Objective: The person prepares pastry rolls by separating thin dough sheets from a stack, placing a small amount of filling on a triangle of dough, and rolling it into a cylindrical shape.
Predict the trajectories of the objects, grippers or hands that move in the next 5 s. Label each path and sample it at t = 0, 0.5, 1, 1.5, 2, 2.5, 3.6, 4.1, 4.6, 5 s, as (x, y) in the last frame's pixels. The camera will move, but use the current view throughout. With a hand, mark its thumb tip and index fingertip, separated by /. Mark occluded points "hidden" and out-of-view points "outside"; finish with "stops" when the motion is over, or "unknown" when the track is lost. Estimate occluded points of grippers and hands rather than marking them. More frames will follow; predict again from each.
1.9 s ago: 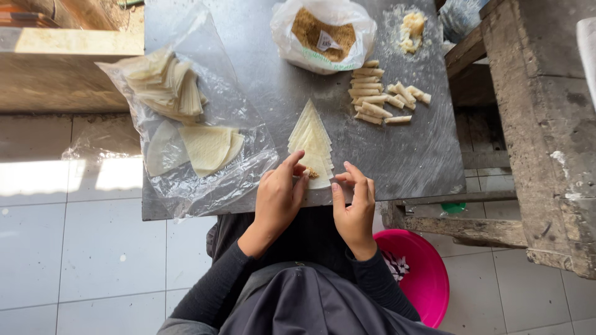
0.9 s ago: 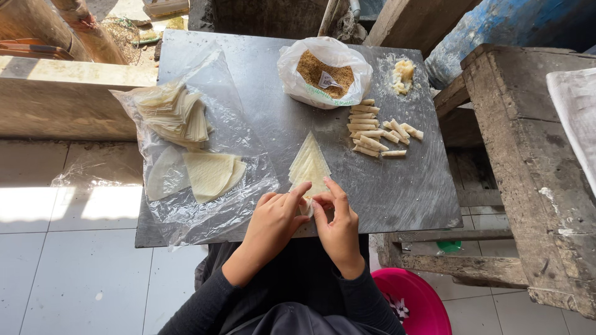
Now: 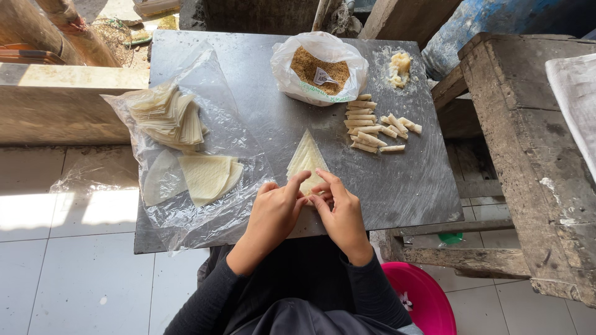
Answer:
triangular dough sheet: (309, 182) (308, 185) (309, 183) (309, 176) (306, 172) (307, 169) (307, 162) (305, 161) (300, 164) (304, 158)
left hand: (305, 199)/(306, 171) (304, 200)/(306, 177) (302, 197)/(302, 176) (305, 190)/(300, 169) (301, 187)/(296, 166) (301, 180)/(302, 164) (300, 171)/(294, 151) (299, 167)/(297, 150) (304, 184)/(290, 147) (306, 183)/(289, 149)
right hand: (311, 196)/(318, 169) (313, 202)/(317, 175) (312, 199)/(314, 173) (310, 186)/(318, 159) (309, 186)/(318, 158) (310, 180)/(320, 155) (308, 171)/(316, 149) (309, 167)/(314, 145) (308, 164)/(316, 139) (313, 157)/(323, 129)

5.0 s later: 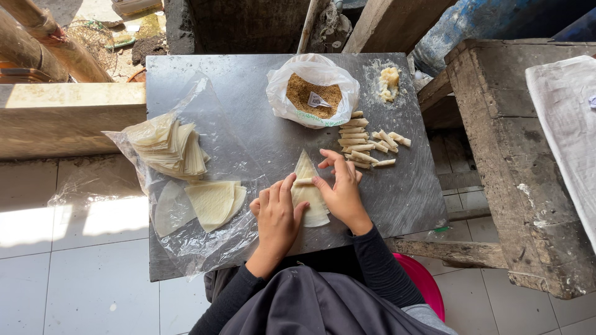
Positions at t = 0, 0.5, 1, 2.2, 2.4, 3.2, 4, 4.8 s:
triangular dough sheet: (304, 180) (309, 177) (391, 146) hidden hidden hidden hidden hidden
small white scoop: (316, 100) (316, 100) (316, 100) (309, 94) (323, 94) (303, 203) hidden (315, 187)
left hand: (307, 204)/(291, 174) (309, 203)/(294, 174) (309, 201)/(306, 183) (296, 214)/(285, 190) (295, 214)/(286, 190) (294, 219)/(283, 194) (292, 216)/(282, 193) (265, 285)/(281, 253)
right hand: (313, 178)/(321, 153) (313, 181)/(316, 156) (384, 147)/(396, 132) (321, 86)/(316, 72) (335, 92)/(332, 76) (309, 203)/(295, 193) (310, 207)/(296, 198) (330, 178)/(318, 163)

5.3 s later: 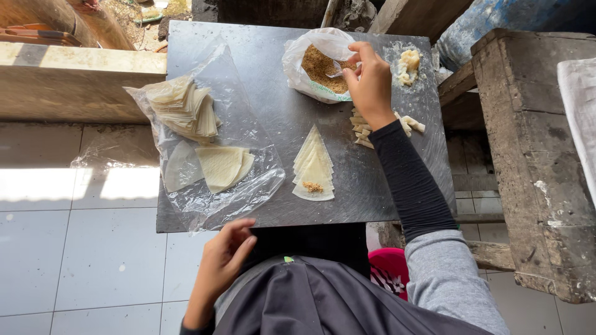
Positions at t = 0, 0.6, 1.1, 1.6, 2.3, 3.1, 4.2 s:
left hand: (249, 243)/(247, 226) (306, 192)/(293, 165) (306, 191)/(295, 164) (303, 191)/(288, 163) (309, 191)/(310, 168) (309, 195)/(313, 172) (310, 179)/(311, 149)
right hand: (345, 69)/(352, 49) (328, 197)/(333, 182) (332, 192)/(338, 178) (331, 191)/(338, 178) (322, 194)/(331, 177) (319, 192)/(321, 175) (317, 182)/(318, 150)

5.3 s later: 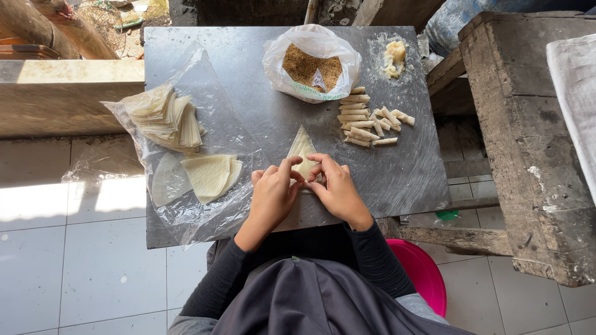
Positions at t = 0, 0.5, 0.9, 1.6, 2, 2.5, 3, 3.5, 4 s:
triangular dough sheet: (304, 172) (302, 172) (306, 173) (306, 173) (307, 173) (307, 173) (305, 170) (302, 172) (380, 112)
left hand: (300, 182)/(298, 159) (297, 180)/(289, 157) (298, 181)/(297, 160) (295, 178)/(298, 161) (301, 183)/(301, 164) (300, 182)/(300, 163) (301, 172)/(287, 148) (300, 188)/(286, 158) (300, 191)/(285, 161)
right hand: (309, 184)/(310, 158) (307, 179)/(313, 154) (310, 181)/(312, 155) (311, 178)/(312, 153) (313, 181)/(311, 160) (312, 182)/(314, 160) (309, 169)/(317, 147) (305, 176)/(304, 154) (377, 113)/(381, 98)

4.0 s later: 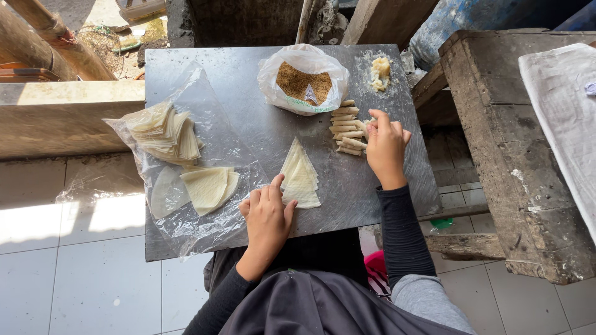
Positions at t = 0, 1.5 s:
right hand: (367, 125)/(371, 111) (333, 92)/(331, 78)

